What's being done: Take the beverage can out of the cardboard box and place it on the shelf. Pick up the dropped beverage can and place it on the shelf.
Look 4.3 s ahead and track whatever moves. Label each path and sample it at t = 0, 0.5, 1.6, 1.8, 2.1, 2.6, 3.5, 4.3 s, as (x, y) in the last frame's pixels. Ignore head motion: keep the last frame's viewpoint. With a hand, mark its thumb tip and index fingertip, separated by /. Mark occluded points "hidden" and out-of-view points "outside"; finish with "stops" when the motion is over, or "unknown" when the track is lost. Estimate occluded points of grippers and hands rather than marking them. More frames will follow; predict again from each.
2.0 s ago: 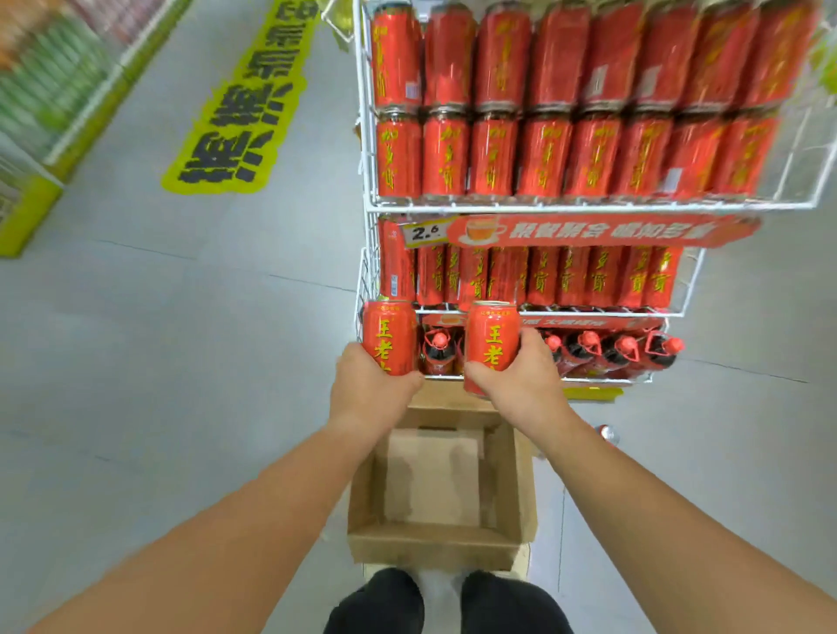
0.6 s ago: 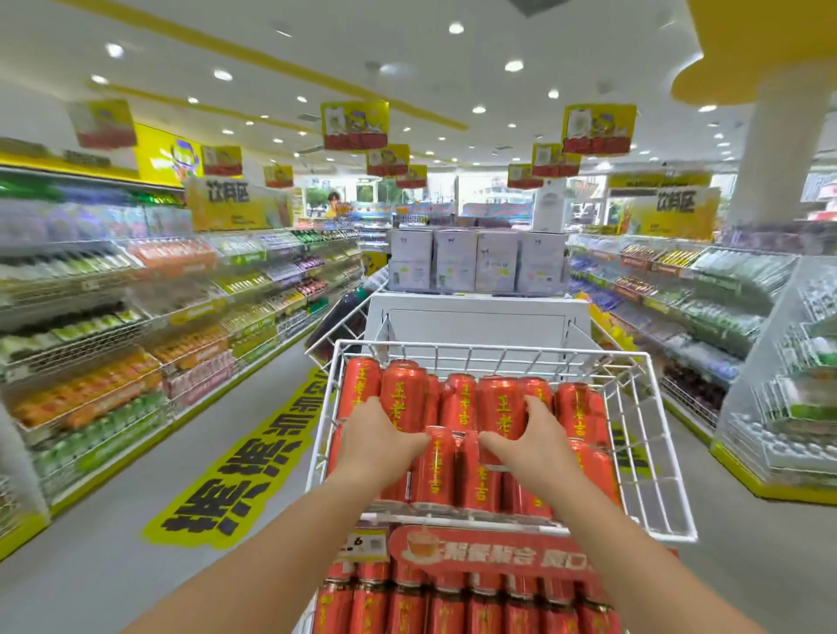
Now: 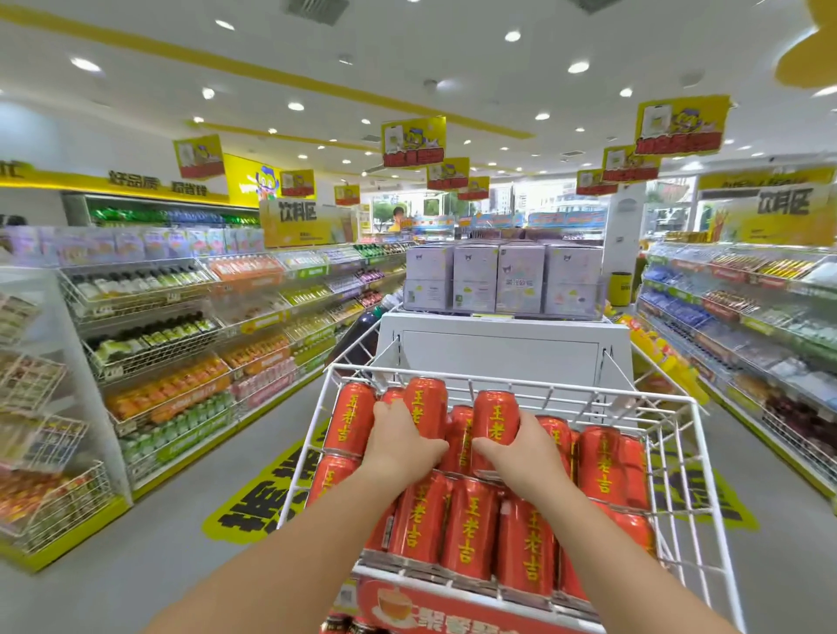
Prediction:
red herbal tea can: (424, 409) (445, 423) (437, 428) (437, 428) (437, 428) (437, 428) (437, 428) hidden
left hand: (449, 444)/(415, 426) (460, 448)/(424, 388) (446, 460)/(420, 412) (448, 472)/(422, 419) (436, 488)/(417, 421) outside/(377, 522) outside outside
right hand: (474, 441)/(498, 428) (470, 440)/(511, 411) (469, 448)/(509, 397) (469, 447)/(509, 401) (461, 463)/(495, 414) (436, 632)/(503, 546) outside outside

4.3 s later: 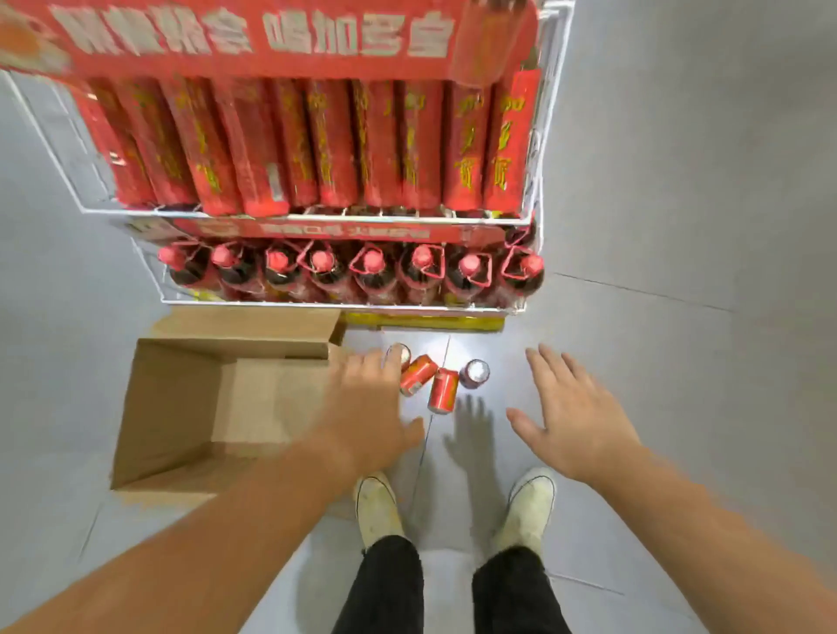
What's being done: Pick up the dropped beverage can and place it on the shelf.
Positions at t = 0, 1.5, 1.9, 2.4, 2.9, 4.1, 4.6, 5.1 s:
red herbal tea can: (417, 374) (429, 380) (431, 386) (434, 353) (342, 119) hidden hidden hidden
red herbal tea can: (473, 374) (479, 376) (481, 387) (500, 364) (570, 147) hidden hidden hidden
left hand: (422, 411)/(395, 353) (438, 394)/(427, 385) (447, 397)/(434, 389) (458, 374)/(431, 362) (408, 168)/(312, 128) unknown
right hand: (510, 399)/(532, 342) (473, 383)/(477, 367) (474, 384)/(478, 380) (489, 356)/(494, 347) (541, 116)/(563, 83) unknown

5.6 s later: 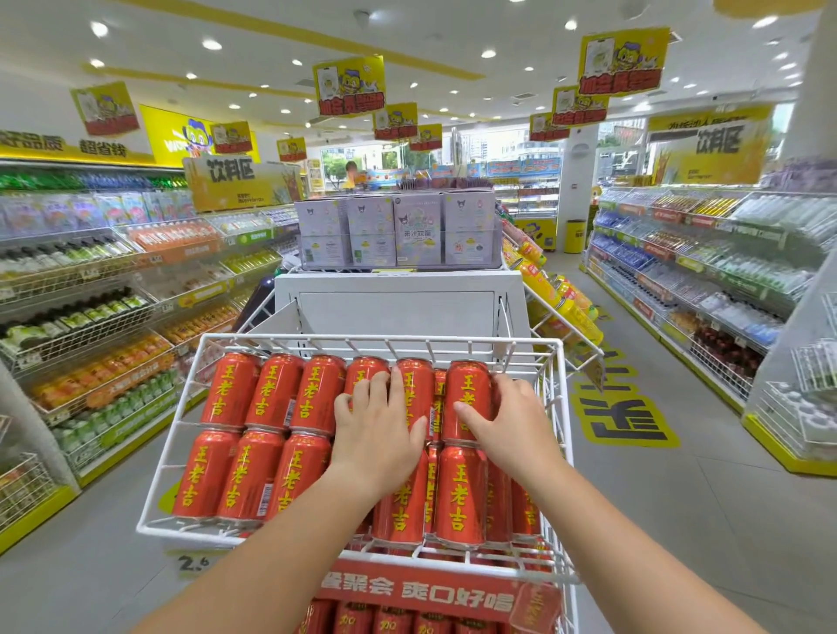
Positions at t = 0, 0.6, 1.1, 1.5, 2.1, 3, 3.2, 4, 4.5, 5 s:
left hand: (425, 408)/(394, 360) (405, 543)/(377, 452) outside outside outside outside outside outside outside outside
right hand: (457, 402)/(485, 383) (445, 544)/(469, 457) outside outside outside outside outside outside outside outside

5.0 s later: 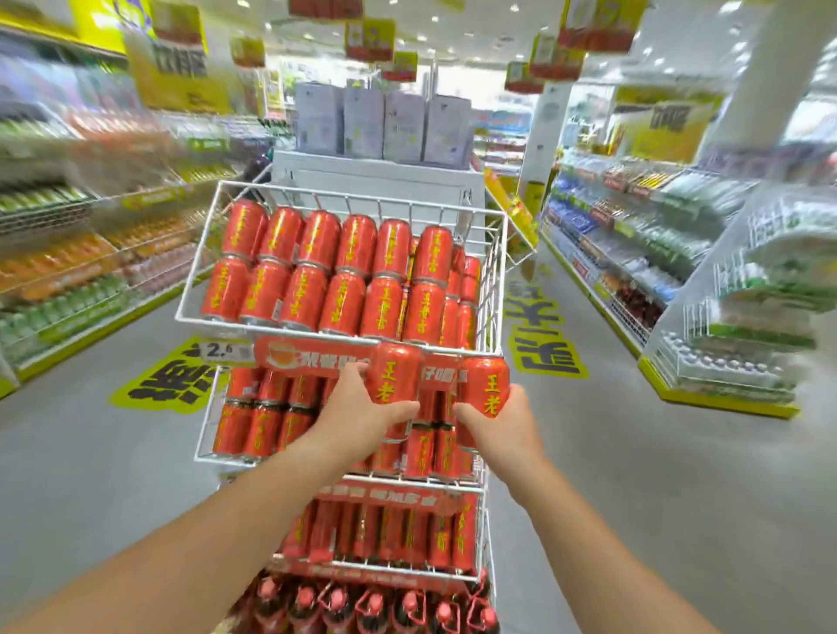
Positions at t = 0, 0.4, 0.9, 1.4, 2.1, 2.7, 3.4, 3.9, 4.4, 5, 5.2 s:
red herbal tea can: (392, 386) (385, 304) (369, 300) (374, 310) (367, 312) (376, 320) (382, 300) (421, 256) (468, 244) (482, 247) (478, 249)
red herbal tea can: (481, 396) (474, 314) (461, 306) (462, 315) (466, 316) stops
left hand: (419, 404)/(380, 369) (407, 318)/(369, 290) (387, 307)/(351, 283) (396, 320)/(365, 294) (388, 323)/(363, 296) (398, 331)/(370, 299) (403, 318)/(377, 285) (445, 270)/(420, 247) (488, 260)/(461, 229) (490, 259)/(471, 225) (492, 258)/(464, 232)
right hand: (455, 406)/(479, 395) (449, 315)/(477, 324) (441, 307)/(472, 305) (443, 309)/(469, 316) (460, 329)/(472, 323) (465, 334)/(475, 326) (437, 329)/(456, 323) (441, 365)/(465, 347) (485, 372)/(505, 345) (506, 335)/(524, 326) (495, 328)/(513, 312)

